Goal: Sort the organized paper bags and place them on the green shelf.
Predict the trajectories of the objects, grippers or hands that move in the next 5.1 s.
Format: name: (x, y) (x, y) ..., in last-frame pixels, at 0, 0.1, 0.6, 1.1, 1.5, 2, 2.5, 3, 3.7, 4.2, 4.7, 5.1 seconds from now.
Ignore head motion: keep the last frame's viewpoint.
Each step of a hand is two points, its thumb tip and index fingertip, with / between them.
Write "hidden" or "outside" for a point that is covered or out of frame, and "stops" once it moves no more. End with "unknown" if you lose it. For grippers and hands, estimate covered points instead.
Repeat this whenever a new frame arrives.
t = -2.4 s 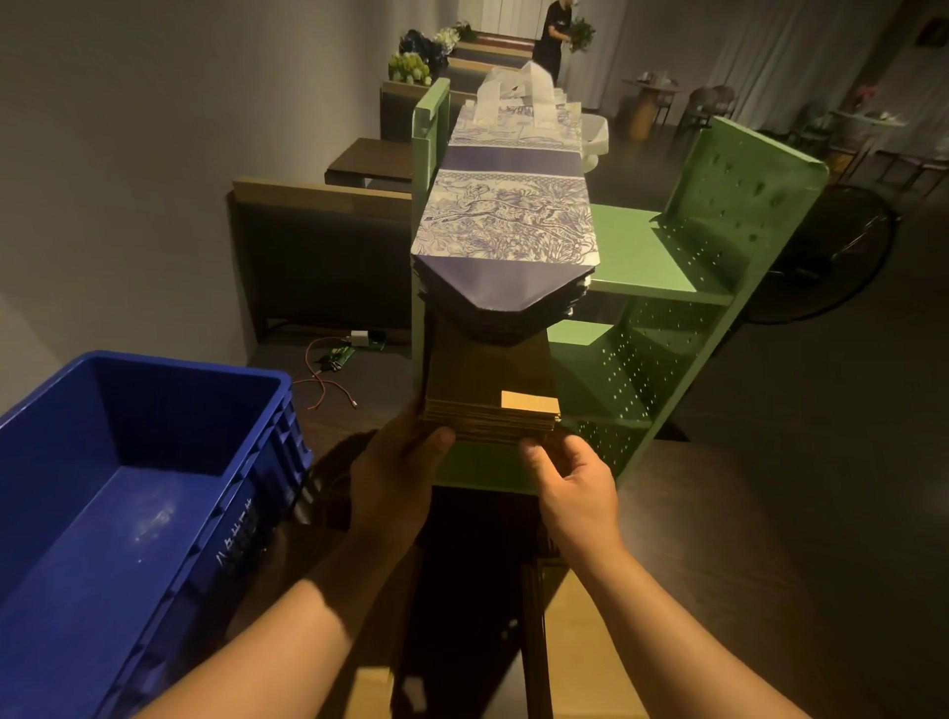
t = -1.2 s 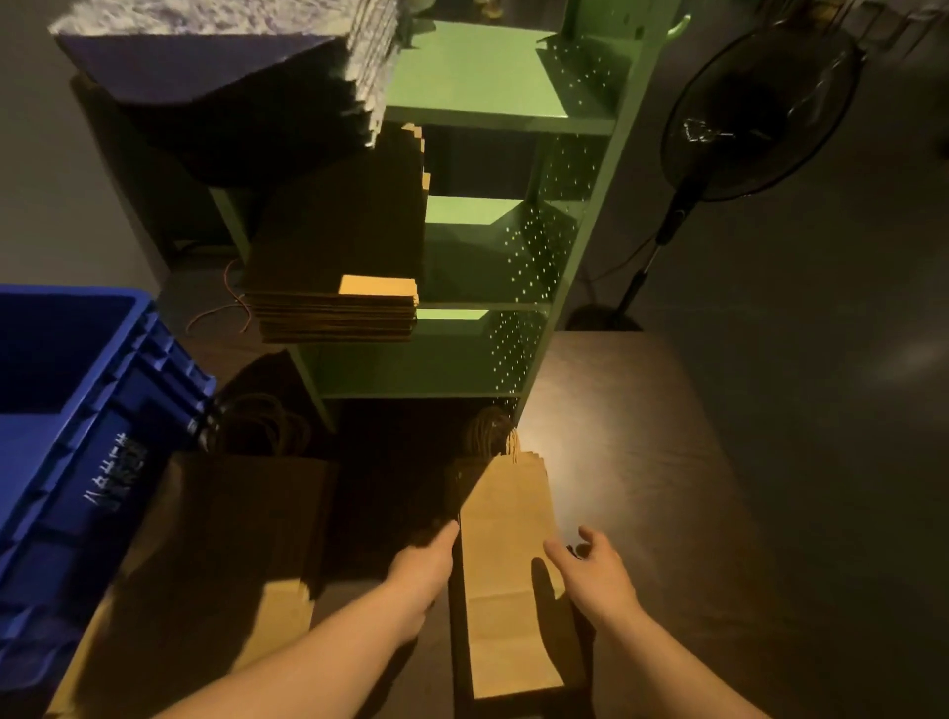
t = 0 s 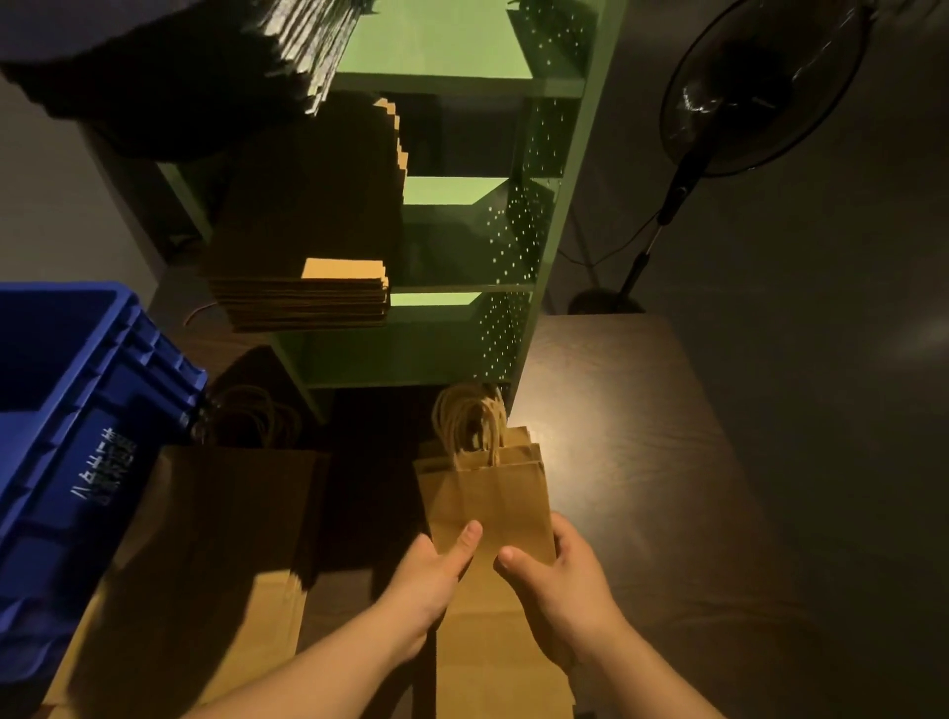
stack of narrow brown paper bags: (494, 578) (498, 566) (497, 455) (498, 402) (490, 357) (474, 296) (468, 249) (466, 235) (462, 228) stops
left hand: (483, 514)/(453, 530) (481, 500)/(460, 523) (463, 416)/(451, 383) (456, 318)/(457, 361) (486, 413)/(463, 405) (468, 347)/(438, 351) (435, 318)/(452, 318) (440, 320)/(453, 306) (434, 291)/(454, 296) (457, 297)/(445, 309) (439, 341)/(433, 320) (428, 365)/(418, 323)
right hand: (496, 550)/(508, 521) (502, 538)/(514, 502) (508, 441)/(526, 391) (505, 358)/(525, 314) (497, 320)/(504, 296) (499, 330)/(502, 332) (496, 307)/(495, 312) (494, 285)/(496, 284) (497, 274)/(523, 273) (510, 276)/(528, 279) (508, 330)/(522, 288) (510, 329)/(518, 293)

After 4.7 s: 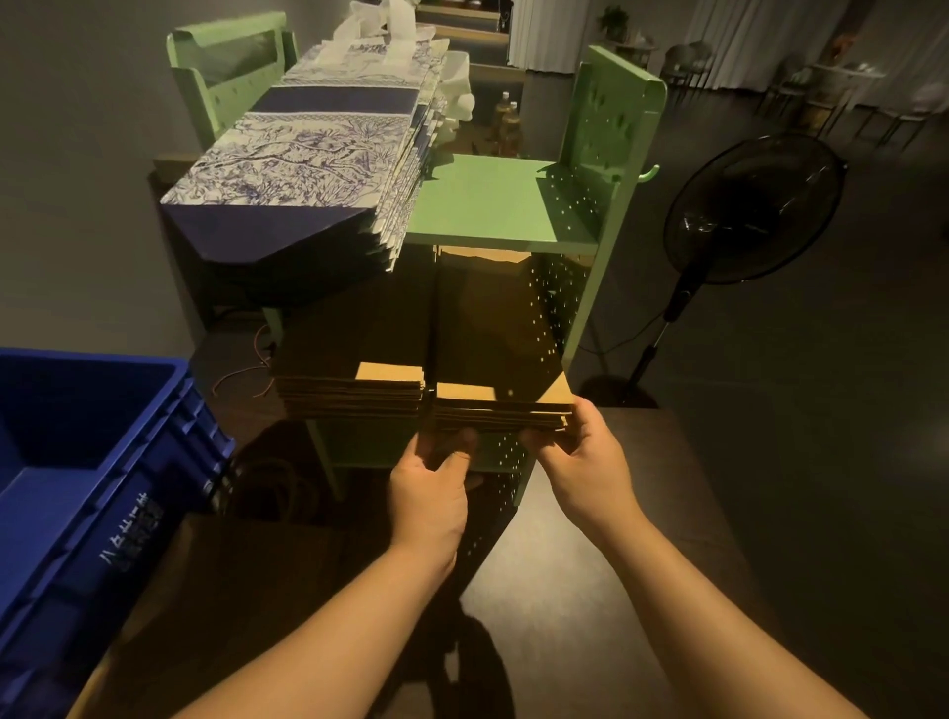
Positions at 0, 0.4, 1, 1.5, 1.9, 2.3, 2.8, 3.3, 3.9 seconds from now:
left hand: (464, 438)/(460, 419) (452, 458)/(445, 419) (464, 435)/(422, 406) (429, 429)/(417, 410) (435, 421)/(421, 411) (432, 427)/(438, 439) (465, 406)/(453, 437) (460, 424)/(457, 435) (449, 423)/(449, 427)
right hand: (526, 432)/(540, 394) (528, 432)/(536, 398) (531, 429)/(548, 389) (528, 423)/(539, 396) (546, 409)/(565, 364) (546, 408)/(559, 370) (527, 414)/(553, 376) (531, 428)/(532, 387) (541, 400)/(544, 378)

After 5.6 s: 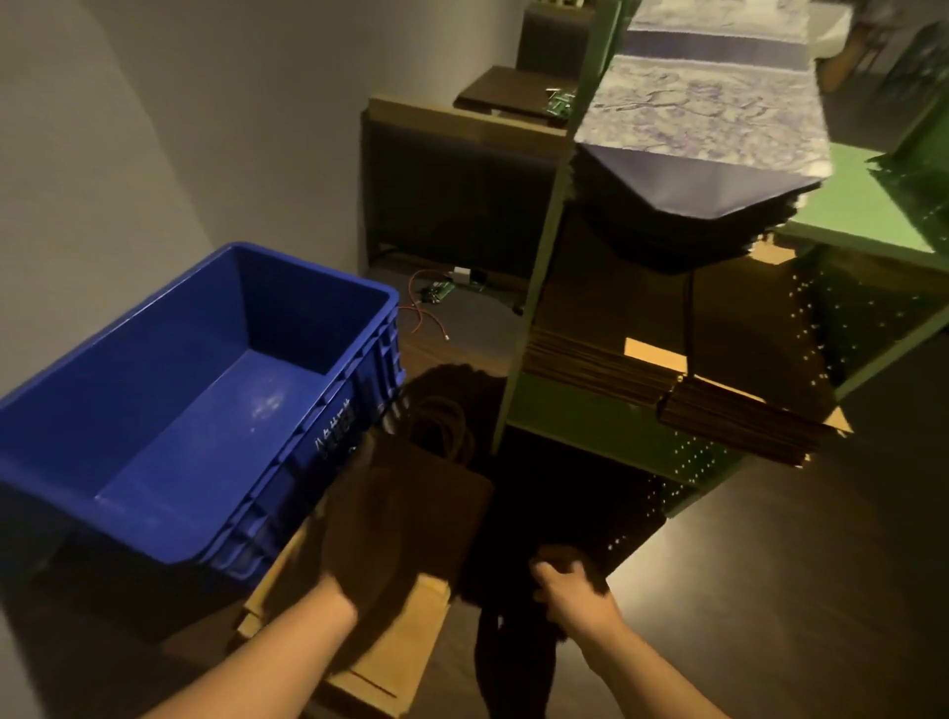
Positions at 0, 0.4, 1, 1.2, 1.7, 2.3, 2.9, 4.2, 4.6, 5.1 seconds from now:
stack of wide brown paper bags: (393, 563) (382, 564) (396, 567) (399, 572) (437, 603) (557, 610) (586, 531) (588, 453) (593, 439) (580, 436)
left hand: (397, 478)/(390, 476) (333, 513)/(329, 520) (368, 509)/(351, 528) (374, 511)/(345, 523) (403, 537)/(394, 534) (528, 532)/(469, 515) (563, 456)/(548, 454) (543, 470)/(531, 461) (559, 435)/(545, 432) (538, 413)/(522, 426)
right hand: (540, 567)/(541, 574) (484, 558)/(480, 566) (448, 542)/(447, 543) (445, 551)/(456, 549) (484, 581)/(509, 598) (608, 619)/(612, 593) (639, 524)/(634, 509) (644, 462)/(638, 460) (647, 471)/(644, 469) (634, 453)/(643, 452)

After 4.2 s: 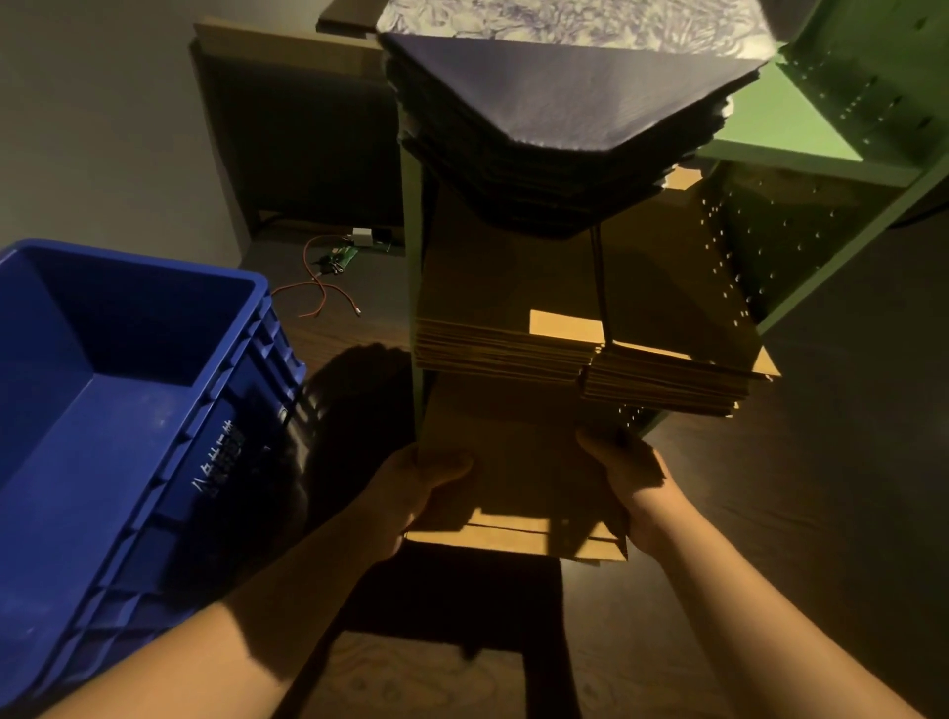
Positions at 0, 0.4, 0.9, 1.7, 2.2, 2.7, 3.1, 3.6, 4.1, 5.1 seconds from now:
stack of wide brown paper bags: (519, 437) (522, 420) (509, 417) (511, 418) (512, 420) (515, 423) (510, 423) (509, 419) (510, 417) (517, 412)
left hand: (475, 462)/(461, 448) (487, 417)/(472, 413) (461, 396)/(448, 409) (456, 483)/(444, 416) (459, 465)/(435, 472) (448, 493)/(446, 462) (450, 476)/(445, 461) (444, 465)/(444, 455) (437, 456)/(439, 410) (440, 461)/(442, 453)
right hand: (581, 429)/(575, 424) (585, 438)/(582, 432) (569, 418)/(579, 411) (554, 491)/(568, 451) (551, 483)/(562, 458) (568, 475)/(566, 478) (556, 491)/(559, 478) (557, 492)/(562, 477) (567, 475)/(575, 460) (577, 470)/(575, 468)

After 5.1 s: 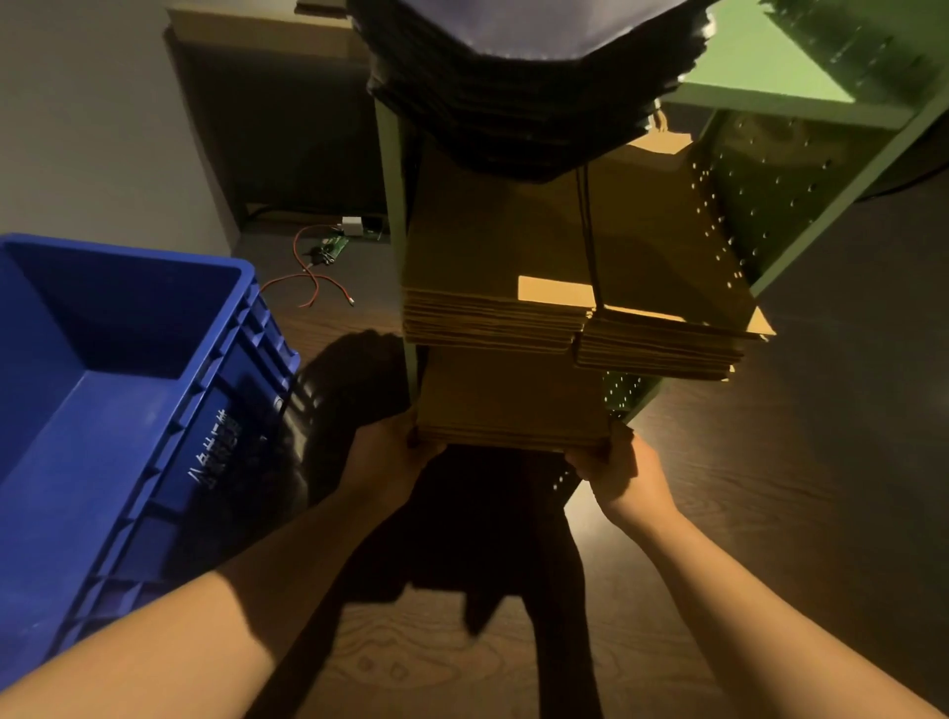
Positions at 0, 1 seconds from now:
left hand: (436, 441)/(438, 434) (439, 427)/(427, 369)
right hand: (574, 445)/(572, 443) (566, 435)/(568, 415)

